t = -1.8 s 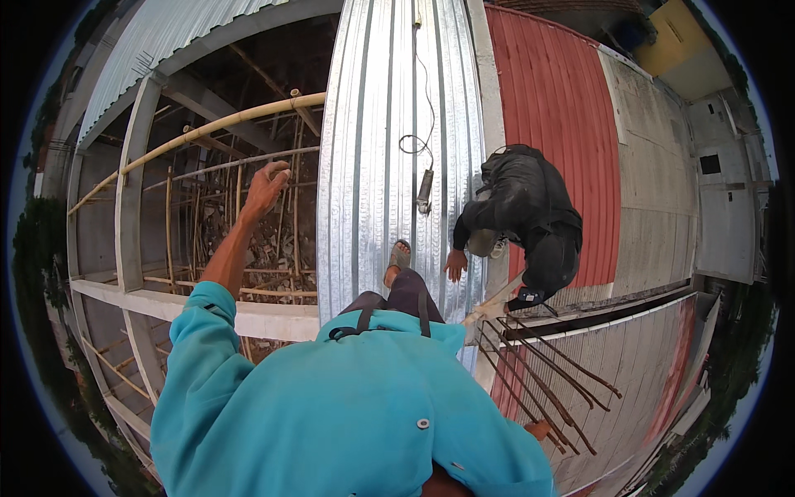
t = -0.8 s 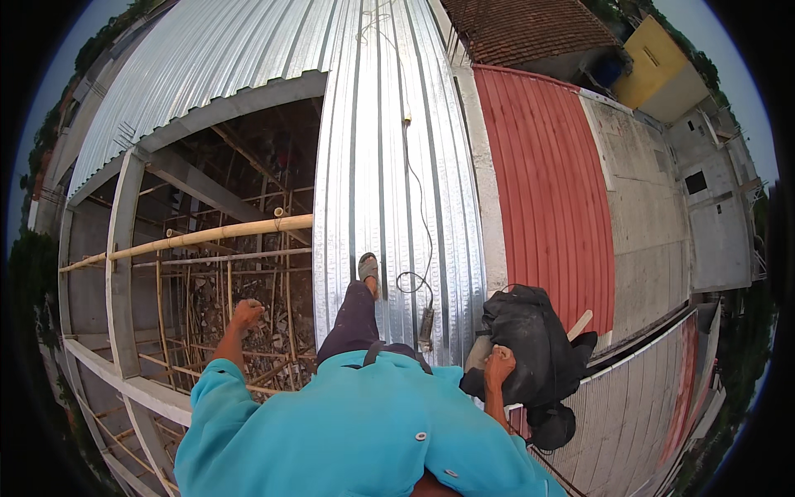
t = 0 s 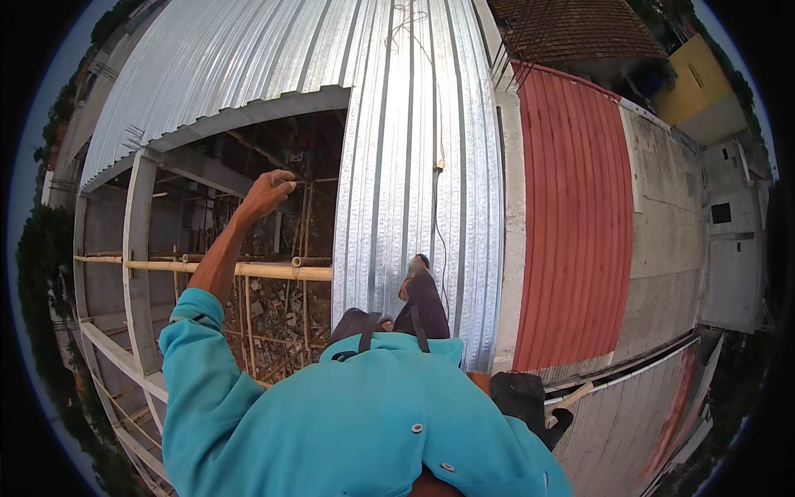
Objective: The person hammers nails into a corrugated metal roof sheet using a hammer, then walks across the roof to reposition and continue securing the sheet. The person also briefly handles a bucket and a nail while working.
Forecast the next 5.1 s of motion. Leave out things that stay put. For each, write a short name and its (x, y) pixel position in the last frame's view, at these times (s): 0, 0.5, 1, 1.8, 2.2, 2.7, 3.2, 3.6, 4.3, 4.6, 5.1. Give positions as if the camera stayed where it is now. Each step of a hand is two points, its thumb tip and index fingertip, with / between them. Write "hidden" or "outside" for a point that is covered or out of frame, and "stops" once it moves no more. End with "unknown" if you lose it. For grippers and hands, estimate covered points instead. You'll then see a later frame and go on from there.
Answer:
left hand: (292, 185)/(290, 179) (319, 273)/(318, 275) (302, 165)/(300, 170) outside/(323, 4) outside/(325, 8) (320, 23)/(321, 28) (306, 0)/(306, 5) (300, 11)/(303, 13) (275, 1)/(277, 2) outside/(238, 2) outside
right hand: (470, 373)/(469, 374) (577, 288)/(577, 298) (501, 120)/(502, 124) (486, 123)/(485, 124) (484, 10)/(484, 14) outside outside outside outside outside outside

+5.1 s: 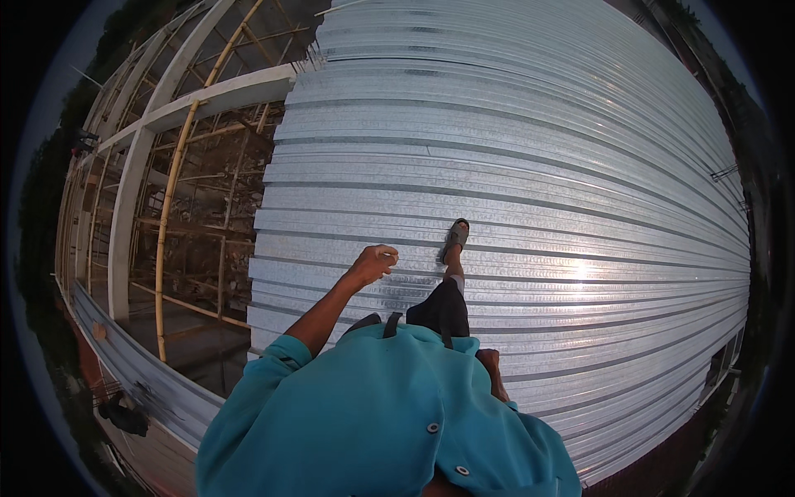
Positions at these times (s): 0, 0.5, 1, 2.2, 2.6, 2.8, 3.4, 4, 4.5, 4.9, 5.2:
left hand: (396, 258)/(395, 254) (420, 188)/(411, 187) (444, 174)/(431, 171) (465, 165)/(445, 173) (450, 138)/(441, 147) (438, 161)/(434, 168) (444, 212)/(440, 223) (430, 227)/(429, 229) (442, 221)/(442, 225) (474, 193)/(448, 201) (466, 158)/(440, 151)
right hand: (476, 354)/(481, 352) (539, 142)/(539, 147) (467, 118)/(474, 124) (431, 142)/(431, 141) (447, 73)/(445, 72) (445, 79)/(445, 78) (429, 122)/(425, 121) (422, 123)/(416, 123) (424, 115)/(421, 115) (449, 114)/(452, 113) (452, 105)/(445, 104)

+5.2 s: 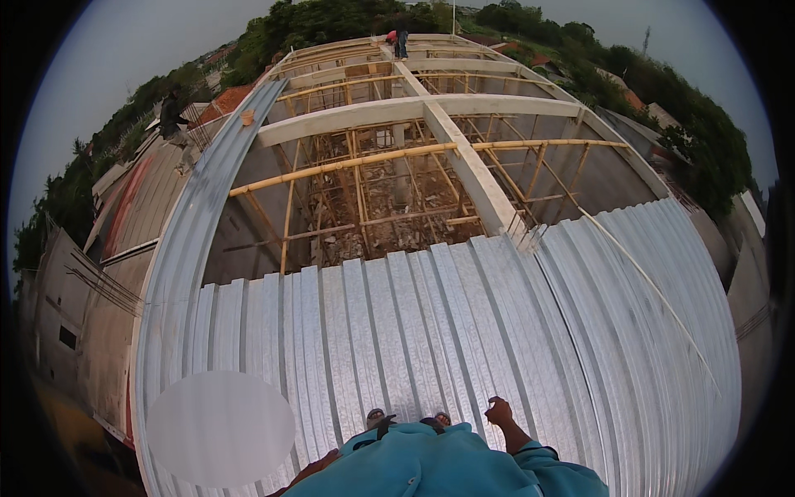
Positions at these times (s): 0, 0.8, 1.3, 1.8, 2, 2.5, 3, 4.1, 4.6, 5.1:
left hand: (367, 451)/(371, 428) (372, 440)/(382, 421) (370, 443)/(381, 425) (364, 457)/(376, 440) (362, 463)/(375, 447) (363, 460)/(374, 443) (361, 458)/(372, 439) (365, 465)/(375, 445) stops
right hand: (489, 413)/(490, 405) (487, 452)/(490, 454) (485, 434)/(488, 434) (481, 435)/(485, 432) (479, 433)/(484, 431) (471, 424)/(478, 422) (469, 417)/(478, 415) (470, 419)/(476, 416) (470, 415)/(475, 413) (470, 407)/(473, 405)

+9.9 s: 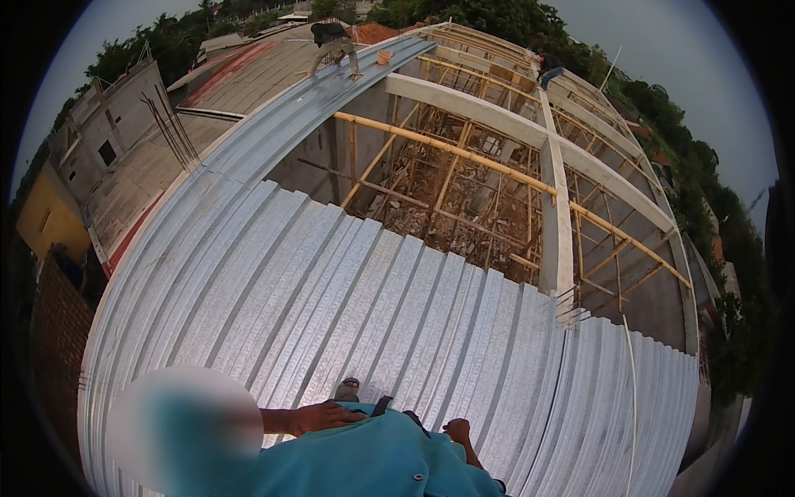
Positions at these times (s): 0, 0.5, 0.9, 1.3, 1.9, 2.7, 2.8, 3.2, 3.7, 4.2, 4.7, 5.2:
left hand: (338, 445)/(361, 426) (340, 445)/(362, 426) (339, 446)/(362, 424) (342, 445)/(364, 424) (343, 452)/(369, 425) (347, 451)/(369, 415) (347, 452)/(368, 415) (331, 456)/(345, 415) (291, 442)/(284, 399) (262, 435)/(237, 392) (184, 381)/(169, 352) (143, 397)/(134, 387)
right hand: (445, 433)/(446, 430) (444, 425)/(446, 425) (446, 424)/(447, 423) (449, 422)/(449, 423) (456, 416)/(457, 417) (459, 409)/(459, 406) (460, 406)/(461, 402) (451, 382)/(452, 373) (387, 329)/(388, 319) (375, 343)/(377, 337) (270, 320)/(278, 317) (162, 251)/(161, 249)

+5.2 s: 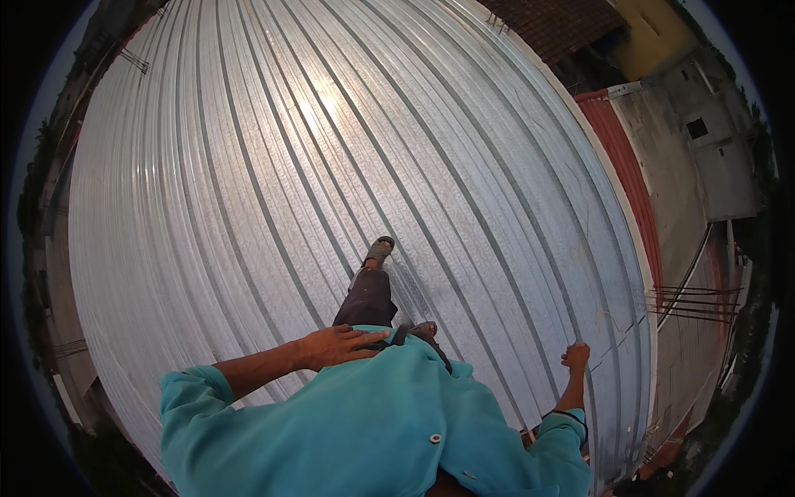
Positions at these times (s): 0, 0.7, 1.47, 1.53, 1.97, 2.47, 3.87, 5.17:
left hand: (361, 370)/(385, 349) (307, 198)/(330, 168) (301, 49)/(311, 44) (295, 45)/(305, 41) (269, 32)/(283, 24) outside outside outside
right hand: (567, 348)/(569, 349) (481, 300)/(487, 296) (409, 53)/(413, 53) (406, 48)/(409, 48) (392, 81)/(396, 81) (391, 61)/(394, 63) (410, 28)/(411, 29) (372, 28)/(374, 30)

